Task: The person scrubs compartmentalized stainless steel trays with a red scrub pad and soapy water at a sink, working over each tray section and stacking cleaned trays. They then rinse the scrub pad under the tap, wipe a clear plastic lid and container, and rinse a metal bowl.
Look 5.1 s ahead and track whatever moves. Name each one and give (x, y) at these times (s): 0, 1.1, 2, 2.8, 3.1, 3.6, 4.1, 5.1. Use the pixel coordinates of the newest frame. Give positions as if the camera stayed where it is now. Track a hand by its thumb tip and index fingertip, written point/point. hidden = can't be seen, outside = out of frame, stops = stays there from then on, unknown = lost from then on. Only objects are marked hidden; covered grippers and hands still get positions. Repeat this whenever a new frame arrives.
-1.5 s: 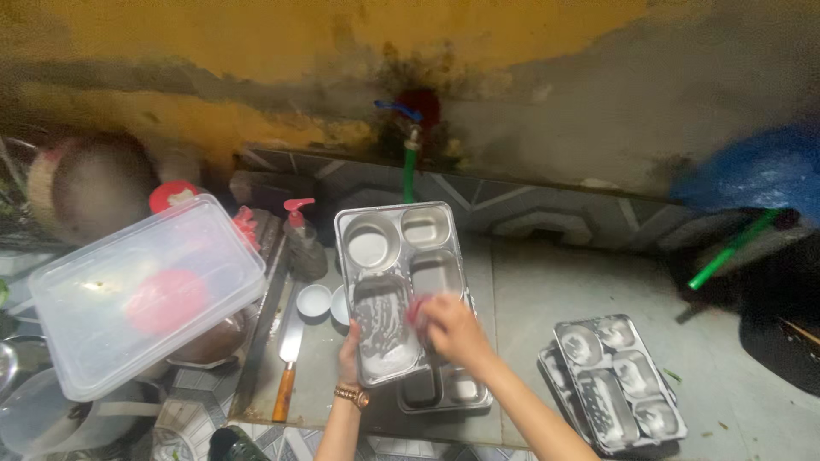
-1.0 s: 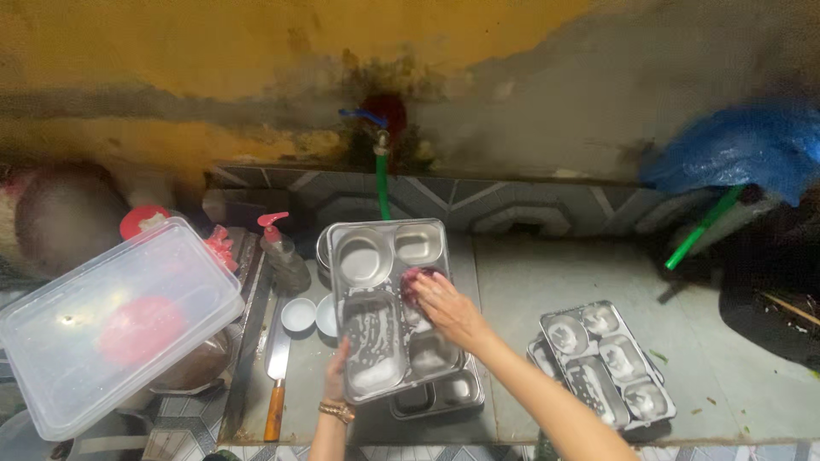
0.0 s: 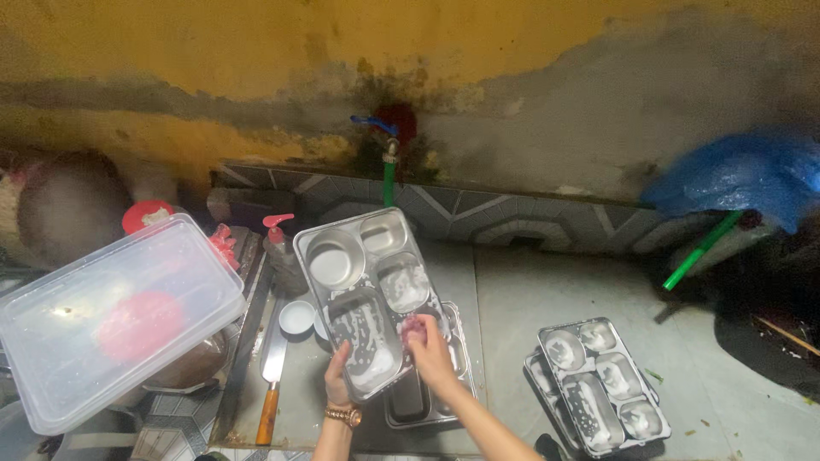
red scrub pad: (414, 332) (438, 257) (450, 272) (413, 290) (417, 289) (416, 268) (412, 255) (444, 282)
steel compartment tray: (373, 300) (408, 319) (411, 332) (422, 337) (422, 342) (437, 345) (433, 347) (405, 343)
left hand: (342, 342)/(357, 333) (365, 359)/(381, 353) (353, 371)/(367, 350) (381, 370)/(390, 338) (384, 380)/(386, 330) (386, 385)/(393, 355) (382, 377)/(394, 355) (348, 376)/(354, 361)
right hand: (413, 337)/(415, 321) (436, 264)/(435, 248) (451, 281)/(452, 267) (423, 306)/(422, 289) (412, 304)/(408, 286) (416, 281)/(414, 272) (410, 274)/(411, 258) (452, 303)/(445, 292)

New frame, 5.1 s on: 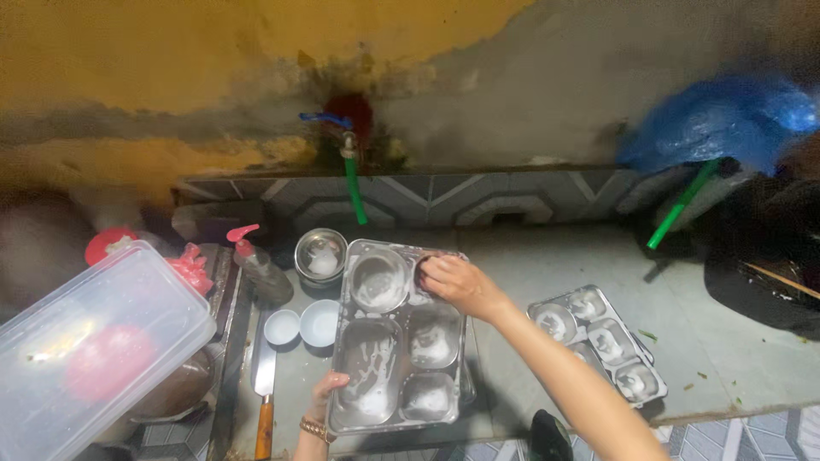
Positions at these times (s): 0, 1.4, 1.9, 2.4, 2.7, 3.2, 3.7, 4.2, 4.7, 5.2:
red scrub pad: (428, 270) (393, 273) (416, 287) (399, 314) (400, 337) (367, 293) (359, 326) (419, 307) (472, 291) (340, 332)
steel compartment tray: (400, 336) (407, 329) (390, 313) (370, 311) (354, 307) (376, 306) (384, 306) (389, 305) (380, 308) (377, 319)
left hand: (345, 376)/(350, 359) (372, 372)/(364, 323) (343, 354)/(356, 347) (340, 359)/(341, 331) (326, 353)/(339, 341) (338, 346)/(357, 336) (352, 348)/(351, 319) (353, 331)/(354, 305) (322, 335)/(331, 327) (349, 339)/(356, 332)
right hand: (439, 290)/(430, 280) (397, 294)/(390, 274) (415, 303)/(413, 292) (408, 325)/(403, 307) (403, 350)/(402, 332) (388, 327)/(374, 298) (365, 353)/(357, 321) (385, 320)/(385, 308) (458, 288)/(460, 281) (341, 325)/(333, 312)

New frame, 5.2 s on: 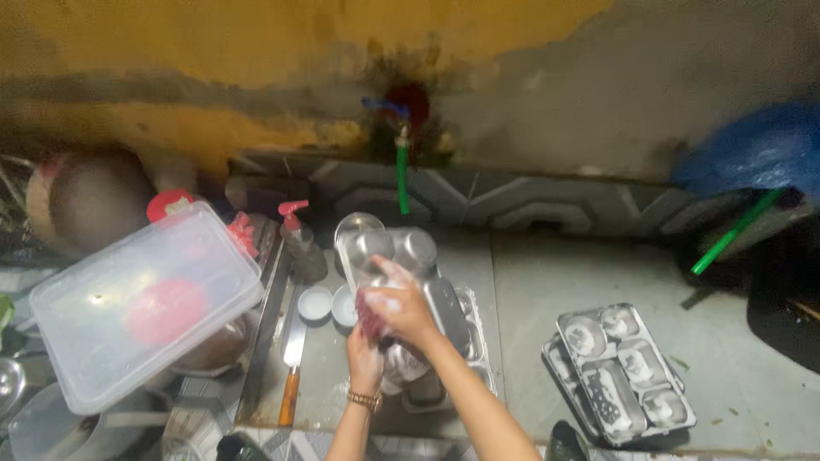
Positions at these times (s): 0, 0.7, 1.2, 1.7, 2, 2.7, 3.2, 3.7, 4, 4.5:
red scrub pad: (370, 314) (419, 282) (432, 305) (456, 296) (501, 300) (466, 228) (362, 309) (484, 261) (485, 286) (618, 323)
steel compartment tray: (404, 307) (416, 304) (372, 295) (374, 301) (407, 306) (416, 319) (425, 324) (418, 328) (438, 318) (655, 330)
steel compartment tray: (455, 359) (455, 359) (455, 359) (455, 359) (455, 359) hidden hidden hidden hidden (467, 334)
left hand: (375, 322)/(382, 317) (390, 316)/(404, 316) (327, 311)/(349, 303) (325, 310)/(357, 298) (346, 305)/(363, 295) (352, 312)/(369, 341) (380, 321)/(372, 302) (361, 309)/(374, 334) (374, 306)/(384, 310) (395, 350)/(386, 343)
right hand: (373, 307)/(365, 294) (426, 269)/(421, 265) (429, 320)/(438, 283) (454, 298)/(453, 287) (494, 301)/(496, 293) (454, 234)/(451, 230) (366, 318)/(365, 282) (475, 269)/(478, 256) (478, 307)/(471, 285) (624, 337)/(622, 317)

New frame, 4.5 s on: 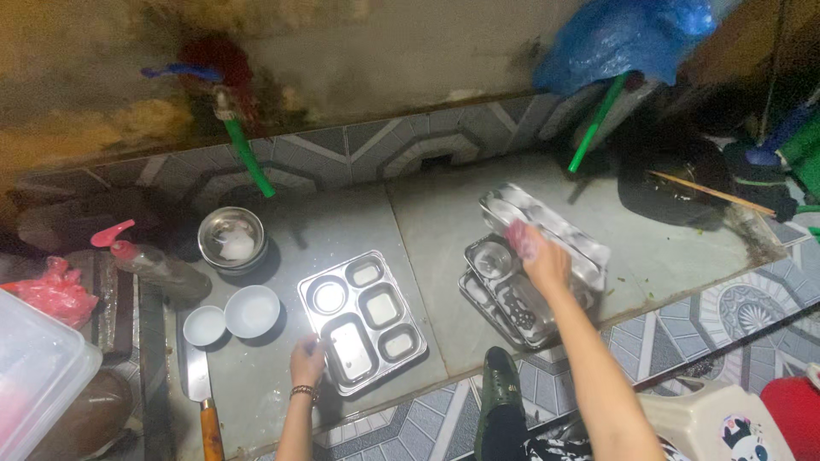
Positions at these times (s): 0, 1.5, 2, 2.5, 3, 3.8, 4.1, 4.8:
red scrub pad: (521, 238) (410, 307) (414, 330) (412, 336) (424, 279) (429, 264) (432, 289) (317, 303)
steel compartment tray: (548, 238) (539, 285) stops
steel compartment tray: (361, 320) (337, 305) (334, 327) (325, 323) (337, 300) (345, 276) (305, 284) (272, 322)
left hand: (326, 334)/(316, 329) (322, 345)/(310, 330) (330, 381)/(313, 371) (317, 378)/(309, 372) (352, 347)/(337, 340) (382, 331)/(369, 315) (288, 313)/(318, 297) (307, 326)/(329, 311)
right hand: (528, 249)/(523, 231) (409, 319)/(413, 293) (405, 339)/(407, 330) (404, 342)/(407, 337) (417, 295)/(416, 292) (429, 286)/(422, 273) (430, 308)/(418, 286) (333, 344)/(316, 321)

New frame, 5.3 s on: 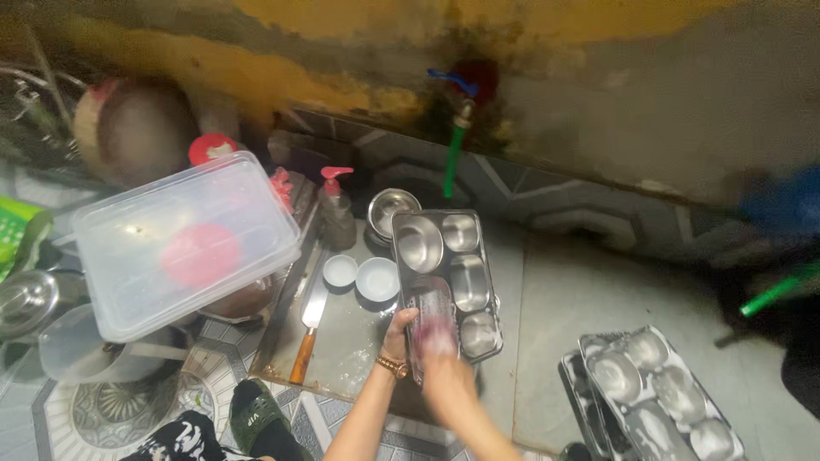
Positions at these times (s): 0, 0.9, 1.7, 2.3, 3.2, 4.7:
red scrub pad: (433, 333) (430, 329) (403, 335) (472, 276) (477, 282) (453, 235)
steel compartment tray: (446, 289) (447, 295) (426, 284) (436, 301) (436, 300) (466, 332)
left hand: (414, 312)/(437, 309) (407, 309)/(439, 312) (389, 304)/(418, 306) (401, 330)/(425, 328) (391, 323)/(423, 317) (421, 345)/(445, 333)
right hand: (432, 356)/(423, 334) (436, 363)/(425, 351) (400, 357)/(394, 342) (479, 265)/(485, 249) (472, 311)/(466, 293) (447, 261)/(454, 237)

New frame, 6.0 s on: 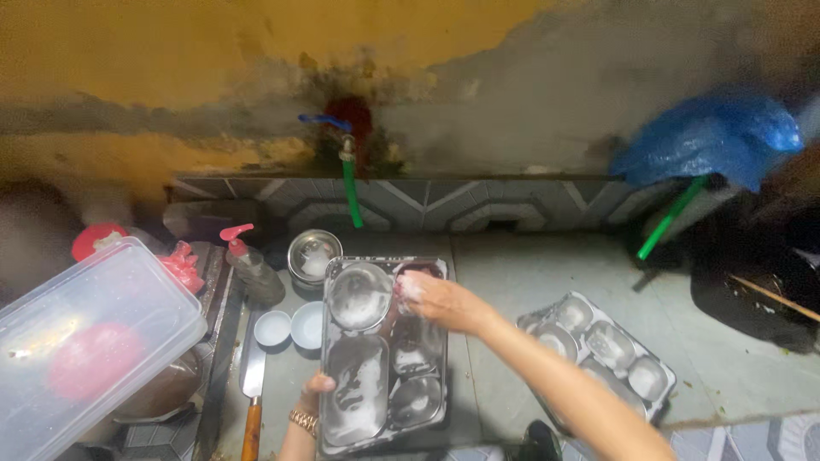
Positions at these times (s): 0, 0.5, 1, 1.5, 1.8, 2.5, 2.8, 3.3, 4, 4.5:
red scrub pad: (409, 287) (415, 308) (389, 299) (408, 331) (400, 329) (371, 289) (373, 286) (375, 283) (377, 279) (346, 268)
steel compartment tray: (383, 352) (369, 330) (358, 331) (345, 311) (349, 292) (399, 273) (381, 266) (400, 288) (380, 303) (376, 301)
left hand: (327, 383)/(363, 362) (323, 367)/(358, 347) (314, 367)/(342, 348) (317, 354)/(338, 336) (310, 332)/(333, 318) (354, 289)/(343, 239) (345, 275)/(346, 240) (331, 294)/(352, 301) (352, 315)/(367, 316) (348, 321)/(359, 323)
right hand: (424, 308)/(403, 297) (417, 293)/(421, 285) (409, 322)/(385, 307) (413, 329)/(404, 319) (417, 346)/(394, 340) (363, 310)/(361, 281) (366, 300)/(364, 282) (462, 275)/(453, 272) (381, 264)/(377, 257) (333, 276)/(327, 259)

